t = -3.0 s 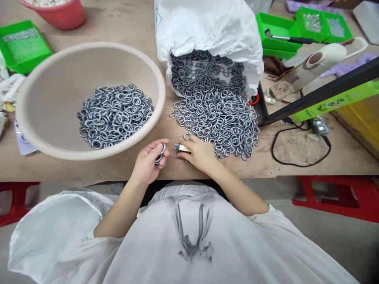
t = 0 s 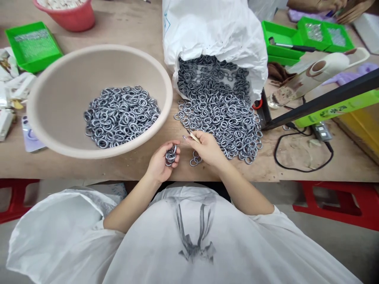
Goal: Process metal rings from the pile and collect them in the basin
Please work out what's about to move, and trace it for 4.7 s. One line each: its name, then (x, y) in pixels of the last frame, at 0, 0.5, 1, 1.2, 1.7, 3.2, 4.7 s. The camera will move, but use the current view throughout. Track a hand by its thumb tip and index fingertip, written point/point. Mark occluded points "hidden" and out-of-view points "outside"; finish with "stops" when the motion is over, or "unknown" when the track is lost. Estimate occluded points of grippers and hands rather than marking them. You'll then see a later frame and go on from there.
small cream-handled utility knife: (194, 137) (201, 138) (194, 152) (193, 151) hidden (209, 145) (197, 137)
handful of metal rings: (171, 155) (187, 157) (186, 160) (185, 158) (167, 152) hidden hidden
handful of metal rings: hidden hidden hidden hidden hidden (201, 143) (179, 150)
left hand: (176, 141)/(179, 142) (194, 140)/(189, 152) (194, 140)/(187, 152) (195, 142)/(186, 152) (168, 130)/(166, 144) (205, 139)/(199, 152) (181, 140)/(184, 148)
right hand: (185, 139)/(186, 143) (194, 142)/(191, 142) (188, 154)/(196, 159) (188, 154)/(196, 159) (223, 127)/(223, 138) (198, 150)/(197, 141) (186, 139)/(188, 145)

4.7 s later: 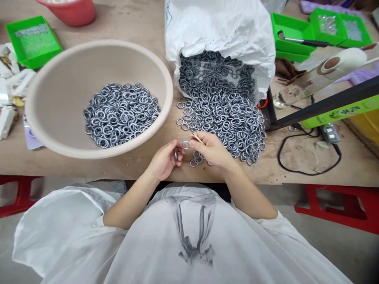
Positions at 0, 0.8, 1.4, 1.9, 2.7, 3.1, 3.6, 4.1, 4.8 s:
small cream-handled utility knife: (197, 138) (195, 154) (193, 157) (196, 131) (203, 139) (207, 136) (197, 143) (177, 122) (215, 138)
handful of metal rings: (179, 151) (189, 151) (186, 151) (181, 155) (194, 156) (194, 155) (191, 157) (174, 159) (192, 146)
left hand: (181, 141)/(184, 149) (194, 141)/(187, 157) (189, 139)/(185, 156) (187, 146)/(183, 159) (203, 146)/(198, 156) (203, 145)/(194, 158) (201, 151)/(191, 164) (180, 152)/(183, 150) (195, 142)/(194, 149)
right hand: (186, 140)/(188, 146) (190, 157)/(196, 159) (185, 159)/(195, 163) (190, 131)/(195, 135) (195, 138)/(196, 143) (201, 140)/(199, 145) (198, 141)/(202, 152) (181, 121)/(180, 122) (197, 141)/(200, 145)

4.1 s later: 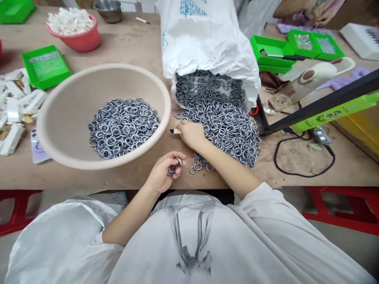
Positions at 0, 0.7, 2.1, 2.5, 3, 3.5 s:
small cream-handled utility knife: (176, 131) (214, 144) (252, 139) (254, 143) (227, 143) (236, 143)
handful of metal rings: (174, 166) (190, 153) (125, 117) hidden hidden hidden
loose pile of metal rings: (221, 133) (221, 133) (221, 133) (217, 133) (216, 130) (212, 130)
left hand: (180, 160)/(183, 157) (193, 150)/(193, 156) (130, 124)/(128, 112) (212, 169)/(217, 152) (198, 156)/(201, 142) (221, 175)/(229, 163)
right hand: (180, 130)/(178, 131) (195, 148)/(199, 152) (242, 134)/(238, 144) (250, 144)/(248, 135) (223, 143)/(222, 131) (232, 144)/(228, 130)

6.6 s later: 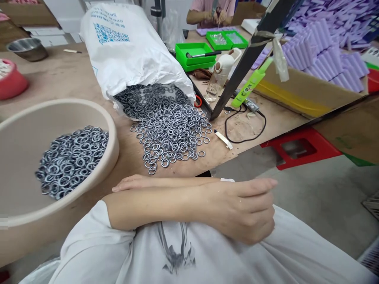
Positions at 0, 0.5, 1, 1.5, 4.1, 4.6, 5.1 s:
loose pile of metal rings: (171, 134) (174, 131) (174, 129) (173, 131) (180, 128) stops
left hand: (264, 223)/(258, 211) (213, 159)/(208, 156) (205, 144)/(207, 134) (208, 155)/(206, 136) (199, 150)/(196, 145) (209, 147)/(205, 136) (205, 155)/(194, 153)

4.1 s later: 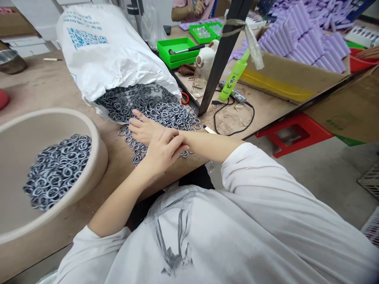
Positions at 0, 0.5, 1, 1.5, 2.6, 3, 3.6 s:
loose pile of metal rings: (161, 126) (161, 126) (161, 126) (161, 126) (161, 126) (157, 132) (155, 136)
left hand: (186, 147)/(183, 143) (193, 143)/(190, 133) (191, 152)/(181, 151) (192, 161)/(185, 159) (203, 177)/(197, 176) (189, 152)/(189, 145) (191, 163)/(182, 163)

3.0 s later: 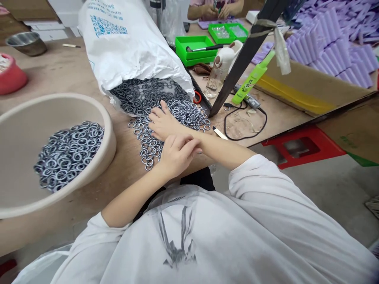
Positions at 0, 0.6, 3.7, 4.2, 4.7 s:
left hand: (198, 151)/(199, 145) (198, 163)/(189, 162) (153, 171)/(150, 175) (151, 171)/(150, 174) (147, 199)/(153, 203)

